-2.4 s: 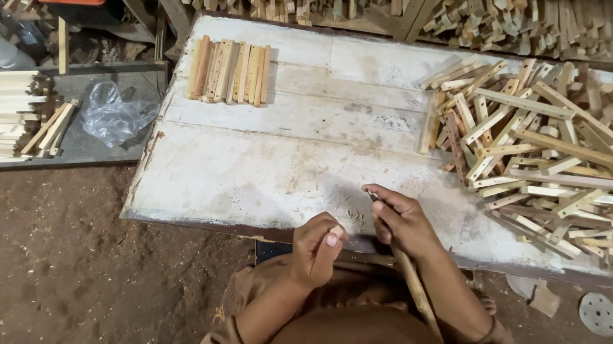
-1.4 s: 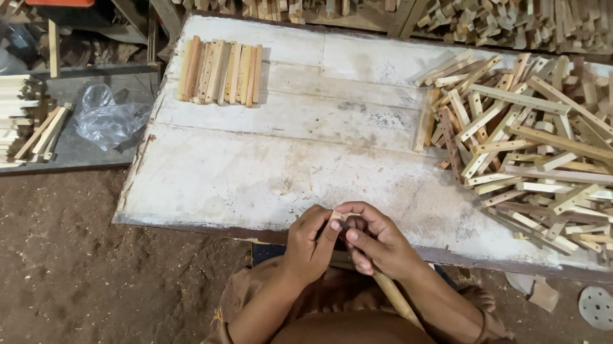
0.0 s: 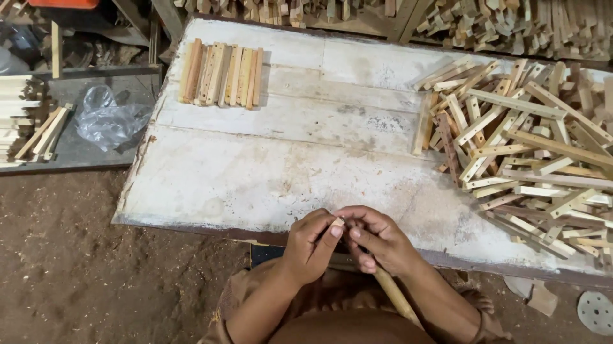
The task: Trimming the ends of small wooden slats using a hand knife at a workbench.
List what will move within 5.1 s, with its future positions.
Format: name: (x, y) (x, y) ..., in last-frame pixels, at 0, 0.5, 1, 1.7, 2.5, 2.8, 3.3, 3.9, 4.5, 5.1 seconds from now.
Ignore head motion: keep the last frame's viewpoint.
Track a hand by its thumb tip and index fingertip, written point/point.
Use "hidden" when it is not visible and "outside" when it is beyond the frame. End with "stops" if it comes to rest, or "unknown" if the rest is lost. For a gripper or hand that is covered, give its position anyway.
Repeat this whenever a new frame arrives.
curved knife with long wooden handle: (379, 272) (407, 264) (332, 200) (268, 107) (324, 135) (438, 225) (476, 256) (412, 258) (400, 249) (380, 272)
pale pinkish drilled wooden slat: (335, 229) (327, 274) (284, 187) (226, 72) (220, 77) stops
cream drilled wooden slat: (480, 125) (480, 125) (480, 125) (480, 125) (480, 125) (480, 125) (471, 129) (372, 209) (343, 230) (333, 214)
left hand: (338, 227)/(344, 231) (330, 262)/(343, 258) (287, 202)/(292, 199) (225, 103)/(222, 107) (295, 118)/(285, 116) (413, 160)/(412, 149) (447, 154)/(442, 142) (371, 230)/(370, 219) (349, 217)/(352, 208) (331, 218)/(327, 197)
right hand: (351, 233)/(334, 216) (396, 228)/(364, 225) (284, 165)/(290, 162) (239, 59)/(244, 58) (287, 46)/(282, 79) (433, 139)/(407, 176) (480, 202)/(468, 178) (391, 208)/(383, 166) (376, 209)/(363, 184) (343, 228)/(333, 202)

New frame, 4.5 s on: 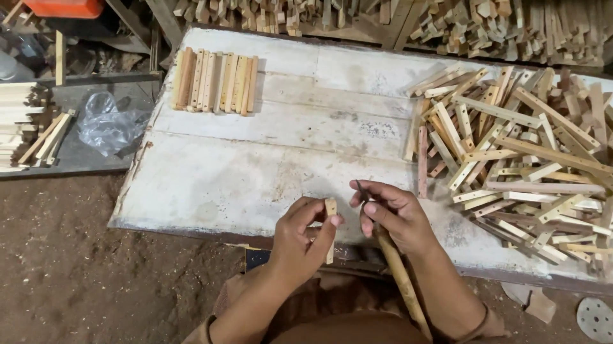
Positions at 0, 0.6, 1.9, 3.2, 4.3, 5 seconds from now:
curved knife with long wooden handle: (389, 250) (368, 273) (366, 274) (367, 274) (373, 272) (374, 276)
cream drilled wooden slat: (330, 230) (321, 215) (320, 219) (318, 219) (325, 227) (325, 221)
left hand: (337, 219)/(341, 209) (321, 220)/(316, 199) (322, 215)/(331, 222) (314, 214)/(322, 218) (326, 223)/(326, 229) (315, 215)/(328, 235)
right hand: (365, 210)/(353, 187) (332, 230)/(323, 204) (337, 230)/(325, 208) (341, 232)/(327, 208) (349, 227)/(333, 213) (349, 232)/(335, 210)

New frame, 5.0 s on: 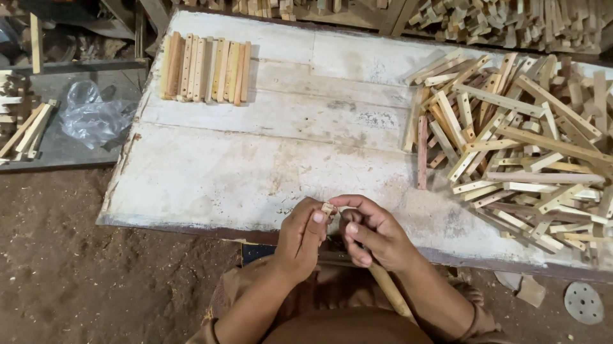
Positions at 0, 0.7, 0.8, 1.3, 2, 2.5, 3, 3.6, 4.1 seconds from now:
cream drilled wooden slat: (327, 215) (326, 218) (325, 217) (332, 224) (331, 227) (327, 227) (323, 215) (328, 221) (307, 216)
left hand: (316, 209)/(329, 229) (326, 212)/(333, 226) (326, 212)/(331, 225) (333, 222)/(334, 226) (332, 225)/(335, 229) (329, 226)/(332, 232) (314, 209)/(326, 233) (326, 213)/(333, 235) (260, 201)/(281, 211)
right hand: (350, 226)/(335, 203) (346, 228)/(333, 211) (348, 227)/(334, 211) (347, 232)/(331, 216) (346, 237)/(330, 217) (346, 236)/(330, 218) (345, 231)/(330, 205) (351, 218)/(338, 205) (349, 224)/(342, 208)

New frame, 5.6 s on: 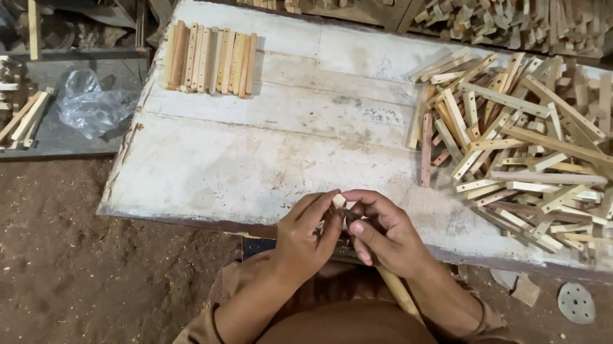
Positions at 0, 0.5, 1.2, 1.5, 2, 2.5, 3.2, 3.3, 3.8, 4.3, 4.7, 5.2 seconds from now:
curved knife with long wooden handle: (382, 269) (385, 270) (403, 257) (386, 272) (384, 272) (383, 269) (385, 264) (379, 269) (379, 267) (378, 269) (384, 261) (376, 268)
cream drilled wooden slat: (336, 207) (341, 208) (349, 220) (342, 210) (341, 213) (340, 215) (332, 208) stops
left hand: (339, 209)/(338, 192) (341, 214)/(341, 195) (351, 225)/(354, 204) (340, 214)/(342, 208) (343, 213)/(338, 211) (342, 214)/(338, 210) (328, 205)/(341, 210) (329, 204)/(340, 211) (335, 207)/(342, 217) (339, 208)/(340, 214) (331, 209)/(344, 226) (332, 206)/(337, 220)
right hand: (355, 224)/(344, 199) (357, 221)/(346, 202) (377, 201)/(369, 183) (360, 226)/(348, 199) (355, 229)/(345, 202) (357, 223)/(344, 205) (362, 216)/(355, 185) (354, 225)/(341, 199) (352, 222)/(342, 206) (351, 224)/(341, 201) (360, 212)/(351, 199) (350, 223)/(338, 202)

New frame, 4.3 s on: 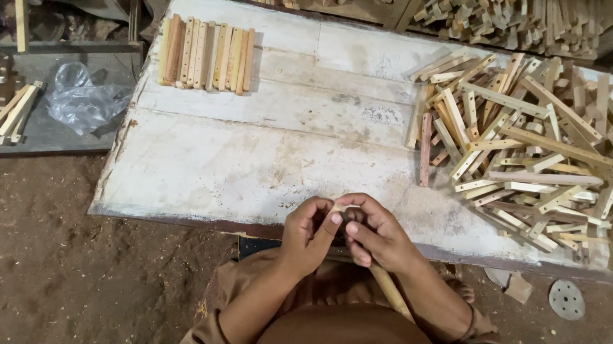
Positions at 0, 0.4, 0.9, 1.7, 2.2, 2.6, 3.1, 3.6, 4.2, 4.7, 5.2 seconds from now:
curved knife with long wooden handle: (377, 271) (383, 263) (375, 270) (375, 274) (376, 269) (379, 270) (375, 272) (419, 238) (352, 215) (256, 92) (239, 80)
cream drilled wooden slat: (336, 212) (337, 214) (332, 212) (332, 215) (331, 214) (331, 215) (331, 215) (322, 259) (300, 215) (214, 68) (196, 49)
left hand: (338, 211)/(340, 216) (331, 212)/(344, 228) (332, 208)/(336, 222) (333, 213)/(335, 227) (329, 211)/(337, 220) (323, 212)/(338, 222) (323, 211)/(335, 217) (319, 224)/(337, 230) (303, 222)/(312, 220) (215, 107)/(209, 104) (194, 84)/(190, 80)
right hand: (350, 226)/(340, 203) (359, 214)/(350, 200) (349, 225)/(337, 204) (347, 228)/(335, 208) (351, 222)/(338, 206) (355, 224)/(341, 198) (347, 227)/(337, 206) (417, 175)/(404, 145) (300, 185)/(311, 185) (216, 45)/(223, 44) (205, 35)/(208, 33)

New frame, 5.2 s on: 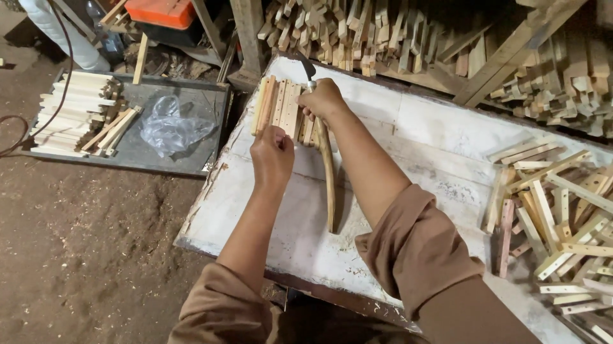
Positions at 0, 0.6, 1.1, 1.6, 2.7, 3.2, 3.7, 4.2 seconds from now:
curved knife with long wooden handle: (324, 141) (411, 187) (549, 335) outside outside outside outside outside
reddish-brown drilled wooden slat: (505, 238) (505, 238) (507, 239) (509, 241) (436, 291) (435, 291) (428, 284) (419, 291)
left hand: (284, 140)/(281, 136) (377, 250)/(365, 212) outside (512, 273)/(494, 241) (440, 305)/(446, 278) (442, 307)/(439, 282) (437, 293)/(444, 282) (429, 296)/(426, 297)
right hand: (303, 101)/(305, 99) (377, 138)/(375, 132) (513, 275)/(505, 254) (603, 324)/(545, 288) (463, 321)/(452, 293) (457, 315)/(446, 287) (464, 318)/(448, 281) (443, 317)/(429, 288)

